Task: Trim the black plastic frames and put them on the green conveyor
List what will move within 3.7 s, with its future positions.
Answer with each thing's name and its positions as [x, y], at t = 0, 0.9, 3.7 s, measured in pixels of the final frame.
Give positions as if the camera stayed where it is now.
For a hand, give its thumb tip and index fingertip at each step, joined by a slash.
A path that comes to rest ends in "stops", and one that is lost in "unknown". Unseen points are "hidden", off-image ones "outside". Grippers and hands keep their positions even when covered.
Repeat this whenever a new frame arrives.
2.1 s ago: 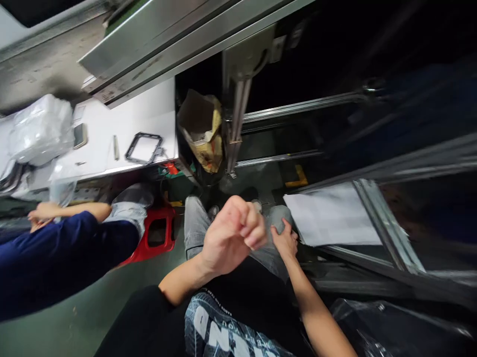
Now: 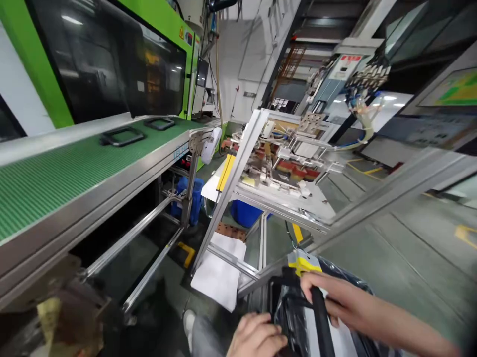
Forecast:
black plastic frame: [287, 307] [303, 185] hidden
black plastic frame: [319, 315] [350, 218] hidden
left hand: outside/[288, 342] [288, 210]/[292, 203] [94, 152]/[101, 141]
right hand: [318, 300]/[313, 306] [341, 243]/[321, 216] [150, 125]/[156, 129]

